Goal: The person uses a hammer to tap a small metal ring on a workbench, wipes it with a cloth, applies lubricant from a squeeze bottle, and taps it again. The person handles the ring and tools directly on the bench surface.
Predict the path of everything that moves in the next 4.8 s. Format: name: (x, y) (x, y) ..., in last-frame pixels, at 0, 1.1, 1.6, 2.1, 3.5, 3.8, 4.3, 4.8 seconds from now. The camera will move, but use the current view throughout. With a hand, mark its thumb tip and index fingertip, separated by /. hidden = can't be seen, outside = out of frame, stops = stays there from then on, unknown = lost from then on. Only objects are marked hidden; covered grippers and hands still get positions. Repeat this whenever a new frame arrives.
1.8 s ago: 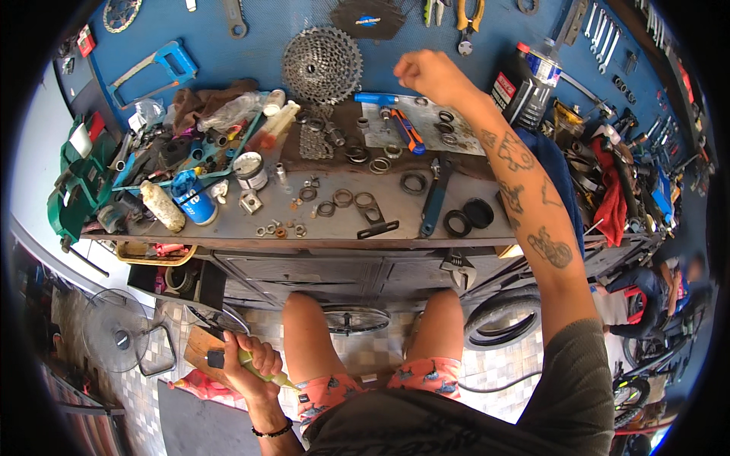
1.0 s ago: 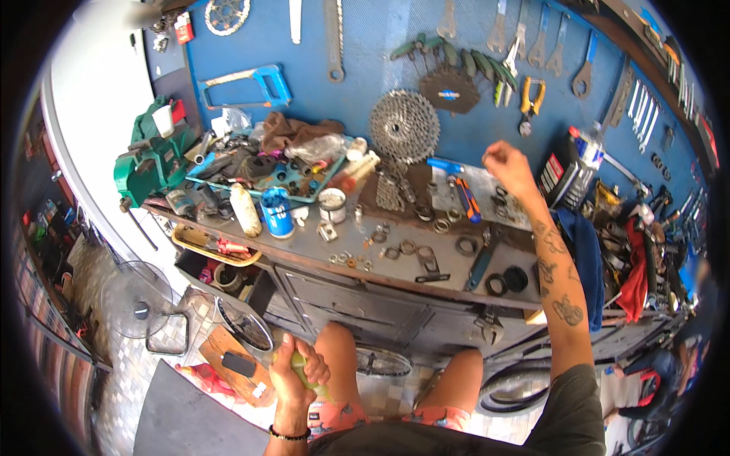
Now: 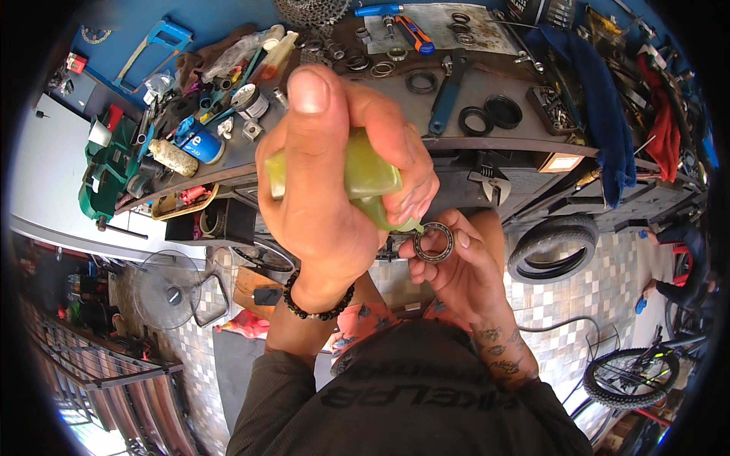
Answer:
yellow-green grease squeeze tube: (348, 177) (386, 182) (393, 179) (391, 181) (399, 182) stops
left hand: (271, 84)/(381, 153) (335, 77)/(413, 161) (373, 74)/(446, 170) (376, 68)/(455, 177) (344, 74)/(441, 172) (345, 78)/(444, 177) (354, 77)/(445, 182) (329, 97)/(424, 183)

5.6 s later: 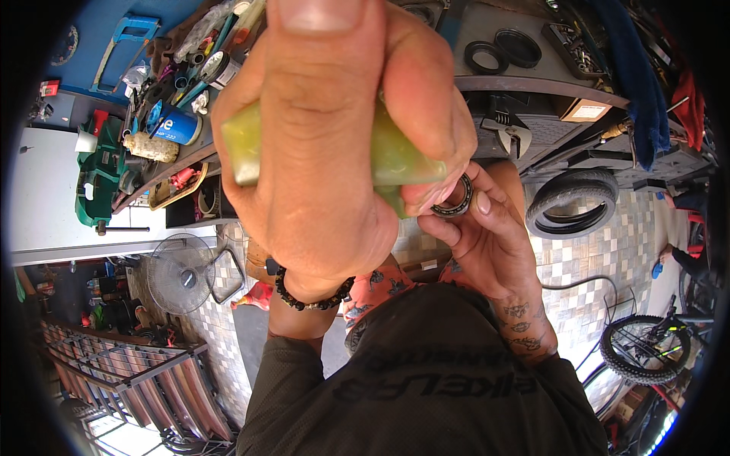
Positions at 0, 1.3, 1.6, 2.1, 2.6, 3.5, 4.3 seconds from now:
yellow-green grease squeeze tube: (348, 150) (351, 158) (353, 161) (356, 161) (354, 165) (356, 161) (335, 159)
metal ball bearing ring: (451, 195) (450, 195) (449, 195) (448, 194) (448, 196) (446, 196) (435, 212)
left hand: (167, 17)/(426, 138) (172, 22)/(419, 142) (157, 62)/(405, 181) outside/(487, 134) (286, 5)/(462, 142) (175, 31)/(345, 163) (174, 62)/(336, 114)
right hand: (476, 193)/(450, 166) (469, 207)/(442, 161) (469, 209)/(444, 160) (464, 211)/(445, 159) (463, 214)/(445, 160) (461, 222)/(450, 164) (449, 235)/(433, 179)

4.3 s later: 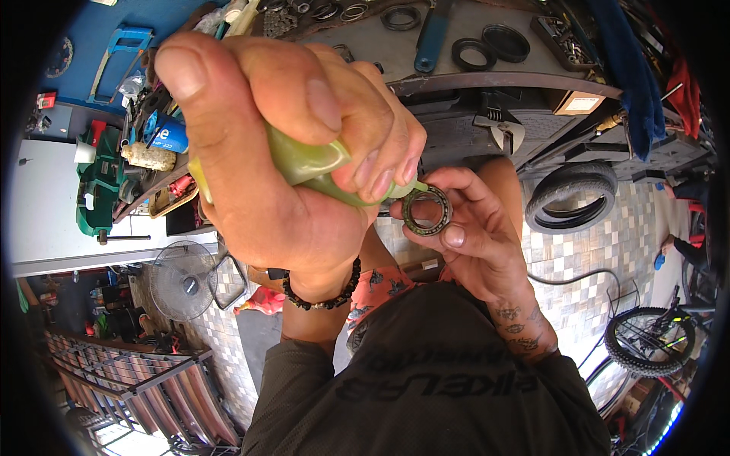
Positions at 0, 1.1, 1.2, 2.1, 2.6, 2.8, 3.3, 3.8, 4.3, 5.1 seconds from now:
yellow-green grease squeeze tube: (310, 164) (319, 160) (320, 161) (327, 157) (331, 155) (333, 155) (336, 155) (342, 155) (348, 155) (357, 169)
metal ball bearing ring: (427, 211) (422, 212) (422, 212) (424, 214) (425, 216) (424, 216) (425, 215) (428, 217) (430, 218) (433, 225)
right hand: (441, 234)/(424, 178) (444, 226)/(417, 172) (446, 227)/(417, 174) (451, 219)/(414, 182) (456, 217)/(413, 184) (456, 215)/(411, 184) (459, 209)/(412, 184) (460, 205)/(409, 187) (460, 198)/(408, 191) (466, 200)/(409, 208)

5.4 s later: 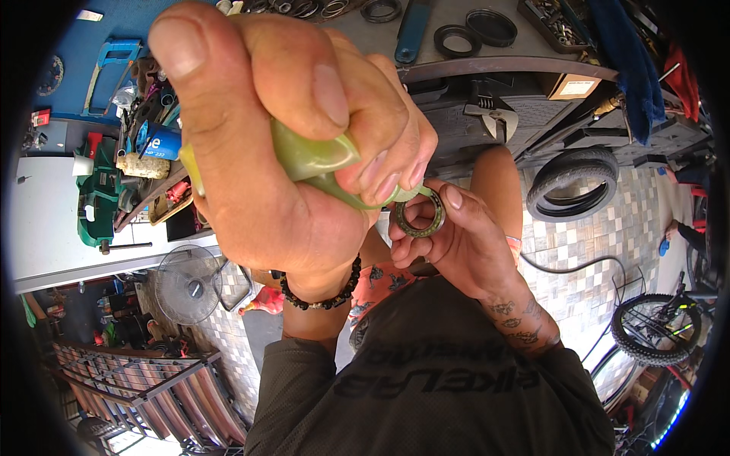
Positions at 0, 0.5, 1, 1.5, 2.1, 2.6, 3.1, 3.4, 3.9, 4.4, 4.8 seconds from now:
yellow-green grease squeeze tube: (316, 160) (319, 156) (326, 158) (334, 158) (336, 161) (246, 255) (272, 262) (318, 220) outside outside outside
metal ball bearing ring: (421, 212) (419, 211) (420, 212) (420, 211) (419, 211) (453, 97) (350, 38) stops
thin silver seal ring: (334, 7) (334, 7) (334, 7) (334, 7) (334, 7) (334, 7) (334, 7) (334, 7) (334, 7) (276, 2) (177, 20)
left hand: (160, 57)/(310, 136) (156, 73)/(285, 141) (162, 92)/(273, 168) (169, 75)/(291, 156) (201, 30)/(327, 117) (176, 223)/(192, 230) (221, 263)/(246, 227) (255, 281)/(292, 147) (365, 213)/(374, 202) (347, 229)/(356, 223) (312, 203)/(323, 193)
right hand: (451, 183)/(395, 199) (452, 179)/(404, 207) (452, 179)/(408, 208) (452, 179)/(414, 212) (451, 180)/(410, 210) (452, 121)/(444, 45) (350, 51)/(340, 6) (349, 258)/(342, 157) (569, 4)/outside (354, 11)/(332, 2) (330, 13)/outside

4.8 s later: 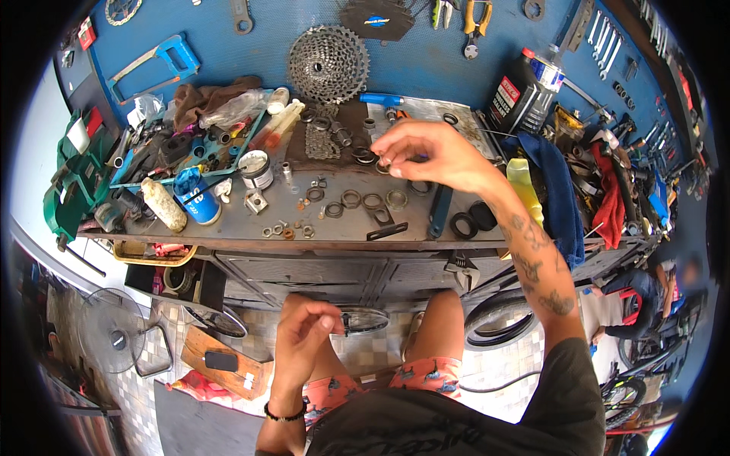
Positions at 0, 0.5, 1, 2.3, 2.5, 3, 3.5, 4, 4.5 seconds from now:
metal ball bearing ring: (396, 198) (396, 198) (396, 198) (397, 198) (397, 199) (396, 199) (393, 232) (395, 291) (392, 287)
thin silver seal ring: (386, 163) (418, 263) (416, 265) (397, 196) (396, 197) (396, 197) (393, 232) (395, 291) (392, 288)
left hand: (331, 316)/(337, 310) (400, 264)/(410, 265) (403, 268)/(409, 268) (343, 327)/(352, 328) (342, 328)/(352, 328) (343, 329)/(352, 329) (358, 308)/(367, 297) (387, 305)/(389, 294) (384, 302)/(388, 293)
right hand: (396, 177)/(379, 153) (426, 282)/(422, 246) (429, 283)/(417, 252) (408, 208)/(395, 189) (408, 208)/(395, 189) (406, 207)/(395, 189) (418, 243)/(395, 218) (423, 298)/(394, 278) (413, 299)/(408, 280)

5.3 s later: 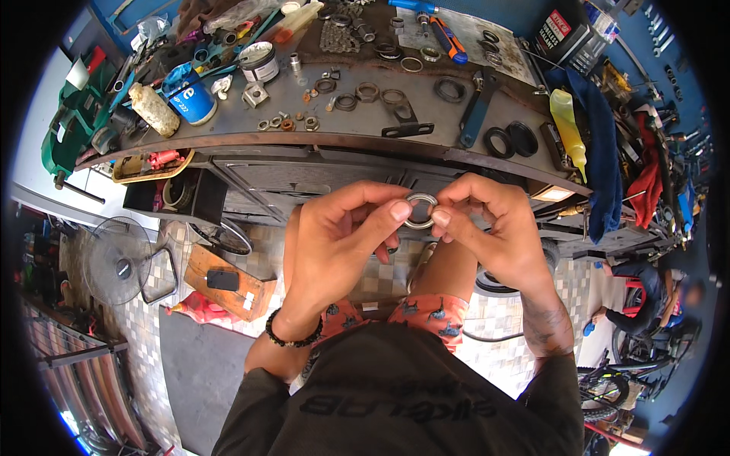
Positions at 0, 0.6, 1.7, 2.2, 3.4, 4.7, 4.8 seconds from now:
metal ball bearing ring: (420, 211) (428, 217) (433, 223) (438, 239) (458, 143) (445, 150) (445, 150)
thin silver seal ring: (420, 211) (428, 217) (433, 223) (438, 239) (458, 143) (445, 150) (445, 150)
left hand: (399, 204)/(402, 196) (416, 212)/(414, 202) (425, 241)/(429, 221) (427, 241)/(430, 229) outside outside outside
right hand: (436, 218)/(439, 212) (440, 214)/(444, 206) (449, 223)/(453, 212) (451, 238)/(458, 230) (464, 168)/(473, 158) (447, 170)/(464, 161) (446, 171)/(463, 161)

